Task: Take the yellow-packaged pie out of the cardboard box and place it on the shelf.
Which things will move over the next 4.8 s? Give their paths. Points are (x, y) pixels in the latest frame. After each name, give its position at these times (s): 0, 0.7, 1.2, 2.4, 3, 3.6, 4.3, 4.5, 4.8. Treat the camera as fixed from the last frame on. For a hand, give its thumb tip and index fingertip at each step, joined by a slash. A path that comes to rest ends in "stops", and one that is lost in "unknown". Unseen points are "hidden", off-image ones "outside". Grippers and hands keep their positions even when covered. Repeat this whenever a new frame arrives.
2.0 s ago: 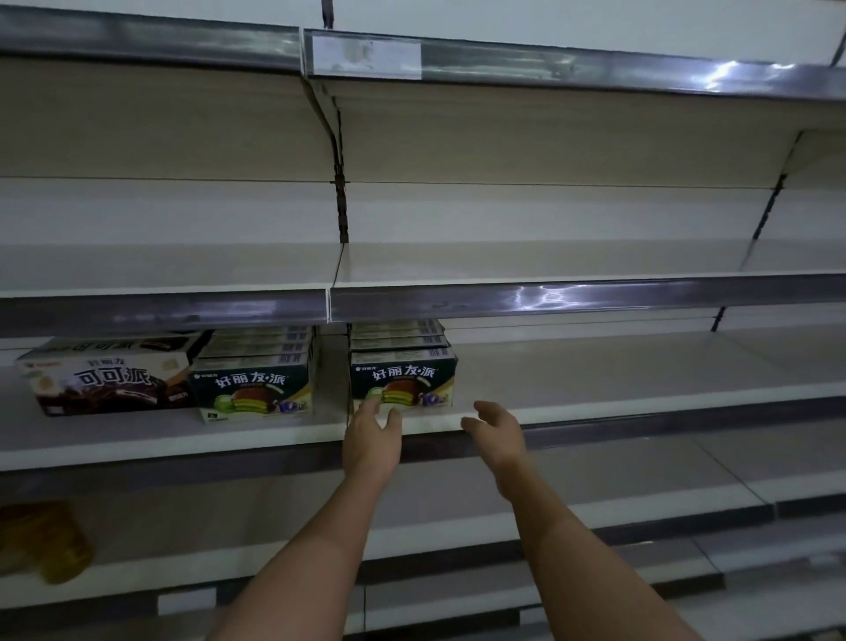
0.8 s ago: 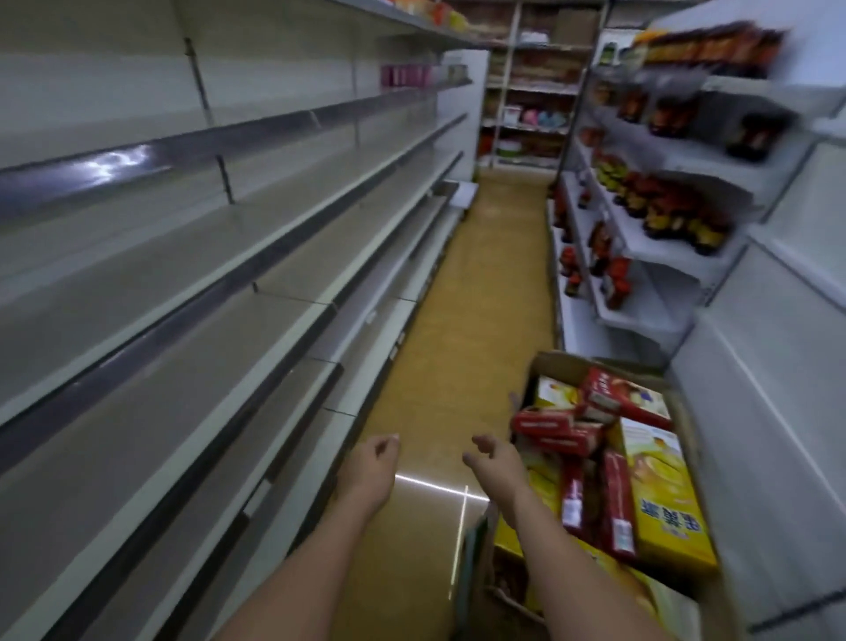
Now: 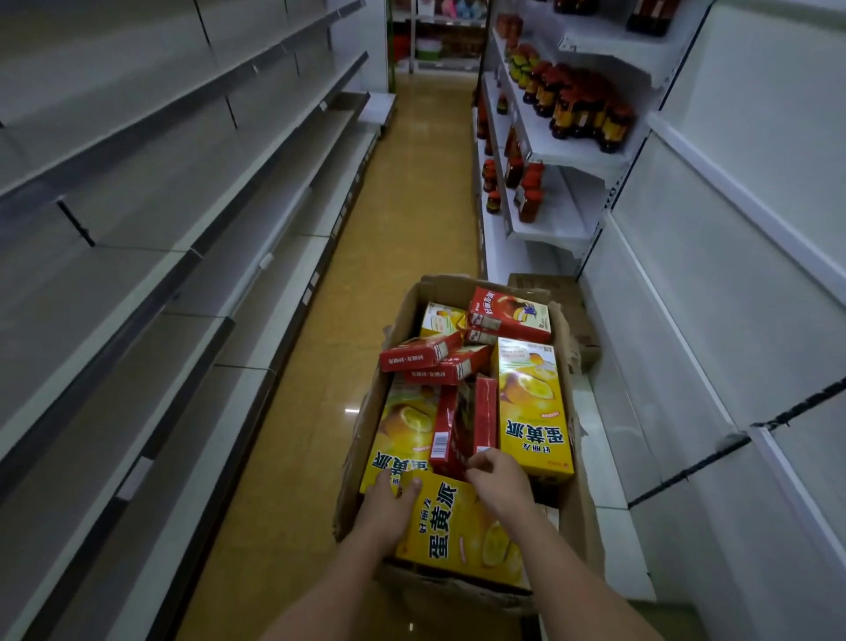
yellow egg-yolk pie box: (463, 531) (454, 526) (419, 506) (348, 515) (97, 517) outside outside outside outside
left hand: (418, 472)/(388, 462) (426, 474)/(386, 458) (363, 445)/(336, 445) (339, 460)/(279, 424) (69, 477)/(50, 495) outside outside outside outside
right hand: (469, 469)/(466, 462) (476, 510)/(475, 491) (455, 449)/(470, 437) (408, 356)/(389, 394) (176, 420)/(256, 378) outside outside outside outside

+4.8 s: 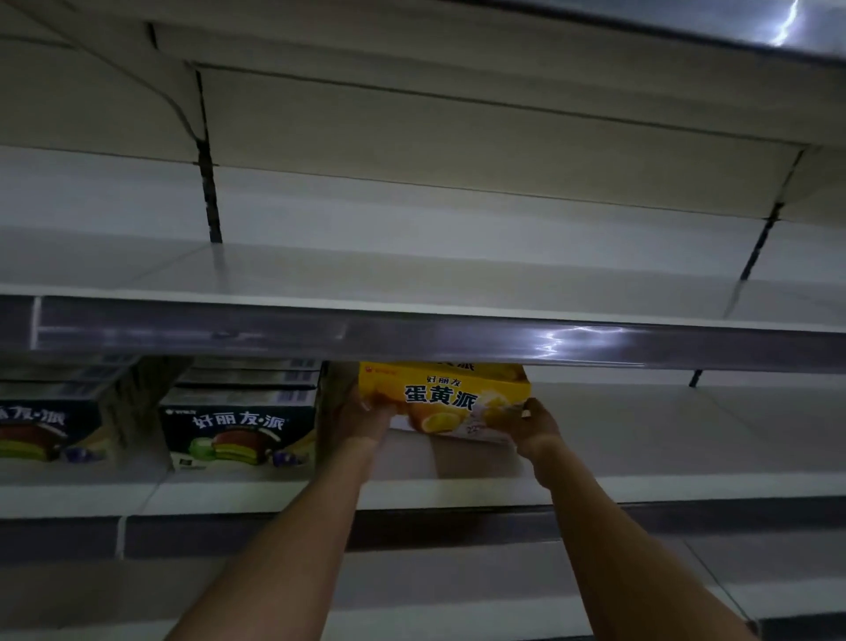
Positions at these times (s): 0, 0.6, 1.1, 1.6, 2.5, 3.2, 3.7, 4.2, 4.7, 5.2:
yellow egg-yolk pie box: (443, 399) (424, 378) (429, 388) (427, 382) (425, 373) stops
left hand: (408, 400)/(384, 385) (408, 385)/(387, 365) (407, 378)/(386, 362) (400, 391)/(390, 394) outside unknown
right hand: (482, 423)/(501, 419) (464, 388)/(473, 373) (457, 382)/(462, 382) (474, 401)/(470, 411) outside/(315, 624) unknown

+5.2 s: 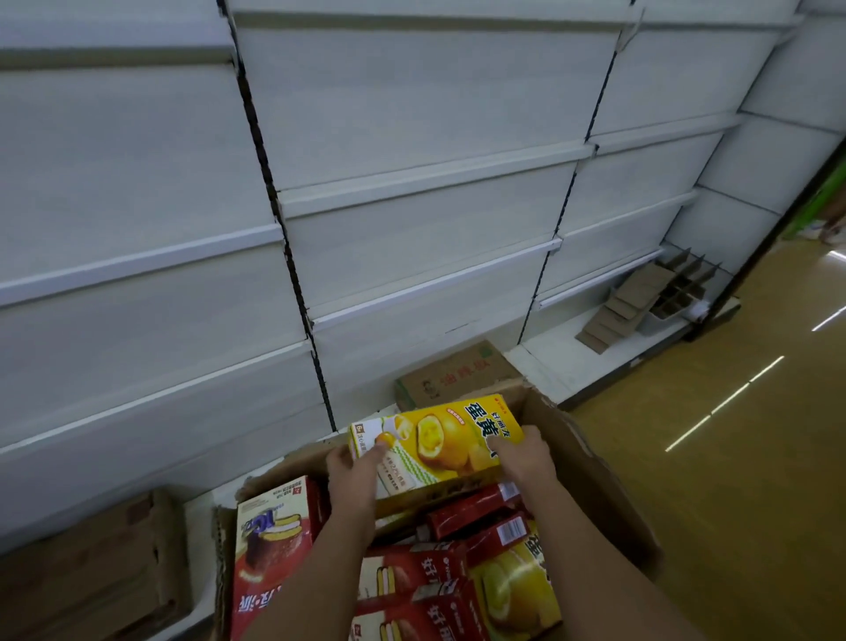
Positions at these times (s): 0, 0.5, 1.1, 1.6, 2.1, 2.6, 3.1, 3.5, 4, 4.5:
yellow egg-yolk pie box: (436, 449) (478, 472) (539, 568) outside outside hidden hidden hidden hidden hidden
left hand: (385, 448)/(356, 448) (443, 444)/(411, 452) (524, 462)/(521, 478) (650, 572)/(575, 490) outside outside unknown
right hand: (484, 440)/(512, 435) (519, 514)/(523, 434) (576, 541)/(577, 523) outside outside unknown

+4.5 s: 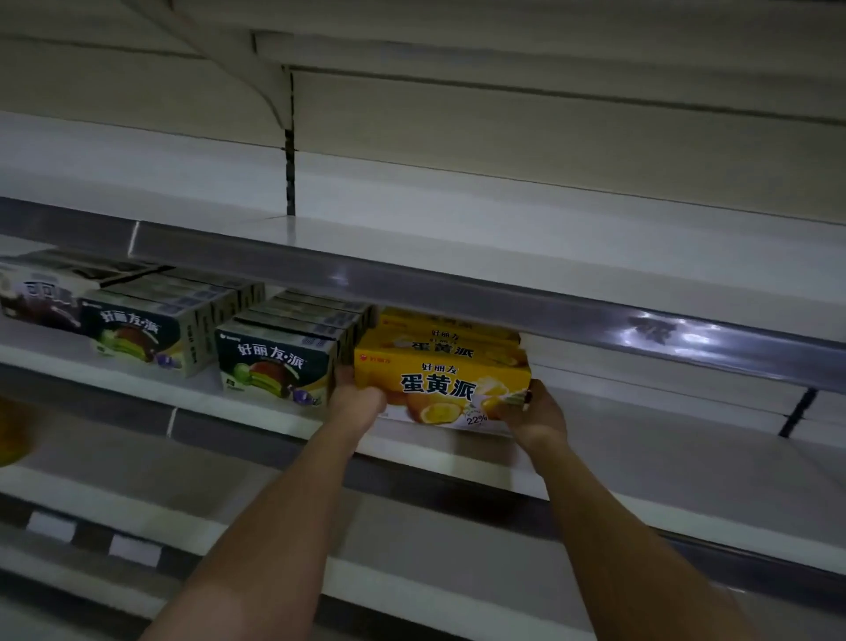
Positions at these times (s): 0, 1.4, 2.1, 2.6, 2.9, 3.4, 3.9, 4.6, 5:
left hand: (380, 408)/(366, 370) (410, 382)/(390, 358) (400, 391)/(402, 397) (308, 500)/(345, 521) (215, 627)/outside outside unknown
right hand: (486, 408)/(507, 393) (470, 386)/(496, 380) (512, 405)/(503, 408) (430, 455)/(428, 439) (370, 525)/(364, 496) outside unknown

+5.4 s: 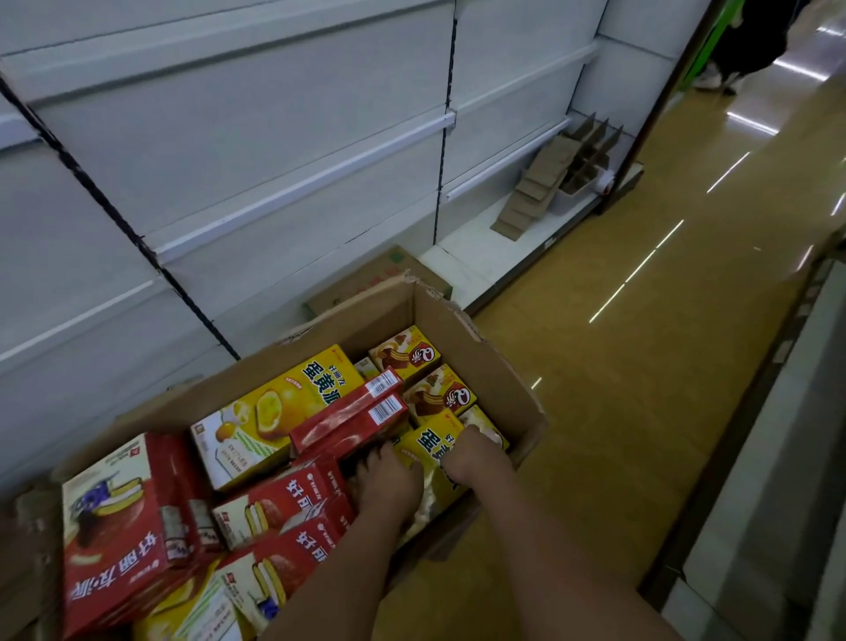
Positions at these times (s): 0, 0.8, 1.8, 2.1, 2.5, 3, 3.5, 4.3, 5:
yellow egg-yolk pie box: (430, 465) (431, 464) (520, 375) (507, 496) (537, 576) outside outside hidden hidden
left hand: (413, 457)/(385, 436) (414, 426)/(394, 412) (525, 427)/(476, 372) (477, 384)/(467, 352) (696, 607)/(623, 416) outside/(647, 474) outside unknown
right hand: (447, 454)/(472, 434) (425, 425)/(474, 406) (615, 381)/(576, 396) (543, 421)/(523, 422) (630, 583)/(799, 518) outside unknown

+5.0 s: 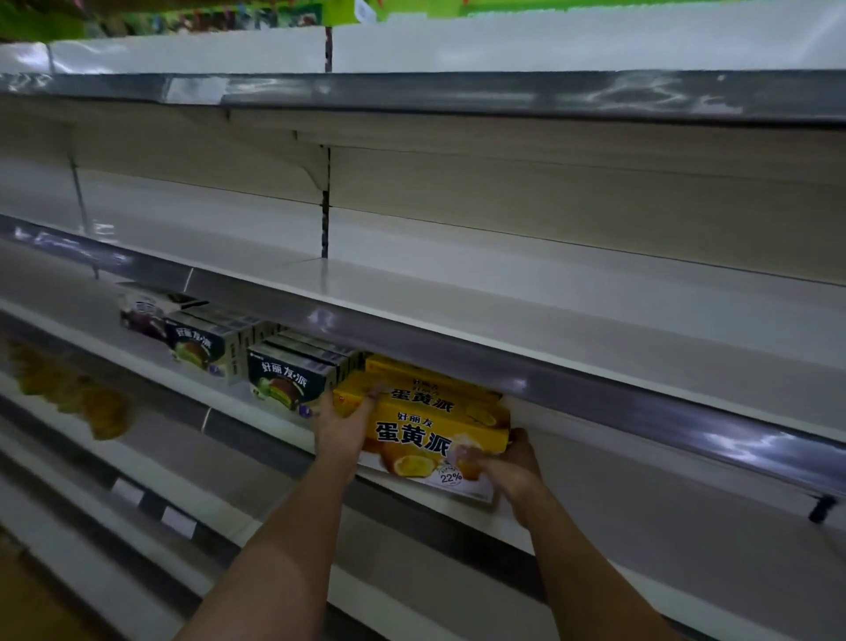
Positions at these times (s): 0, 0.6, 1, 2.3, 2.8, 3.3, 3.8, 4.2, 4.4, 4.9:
yellow egg-yolk pie box: (420, 434) (416, 418) (422, 415) (418, 419) (418, 419) (418, 419) hidden hidden hidden hidden
left hand: (382, 385)/(344, 385) (398, 393)/(358, 377) (397, 398)/(355, 373) (296, 491)/(320, 509) outside outside unknown
right hand: (447, 453)/(487, 439) (432, 441)/(476, 433) (447, 441)/(477, 435) (442, 471)/(442, 466) (278, 584)/(289, 589) outside unknown

